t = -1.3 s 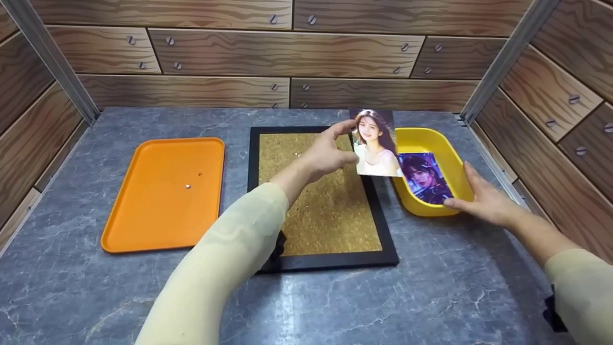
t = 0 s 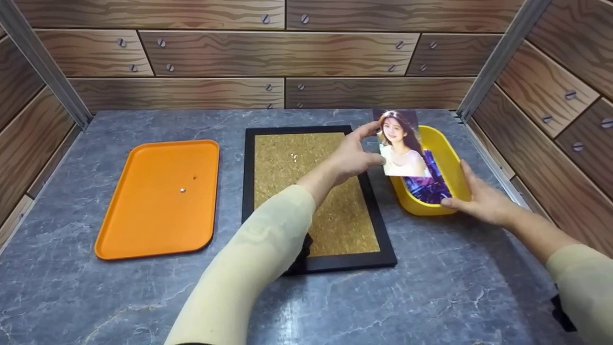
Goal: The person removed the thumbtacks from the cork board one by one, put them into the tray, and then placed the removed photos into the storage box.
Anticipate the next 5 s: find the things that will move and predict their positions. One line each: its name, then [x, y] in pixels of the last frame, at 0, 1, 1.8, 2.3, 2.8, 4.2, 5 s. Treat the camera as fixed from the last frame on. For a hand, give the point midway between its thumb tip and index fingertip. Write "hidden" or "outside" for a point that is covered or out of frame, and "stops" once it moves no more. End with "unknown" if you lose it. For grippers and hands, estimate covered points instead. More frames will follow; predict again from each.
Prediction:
photo of a woman in a white top: [401, 143] [417, 153] [425, 167] [427, 168] [424, 170] [427, 176] [417, 180]
left hand: [390, 148] [407, 157] [420, 159] [424, 163] [420, 163] [425, 163] [410, 149]

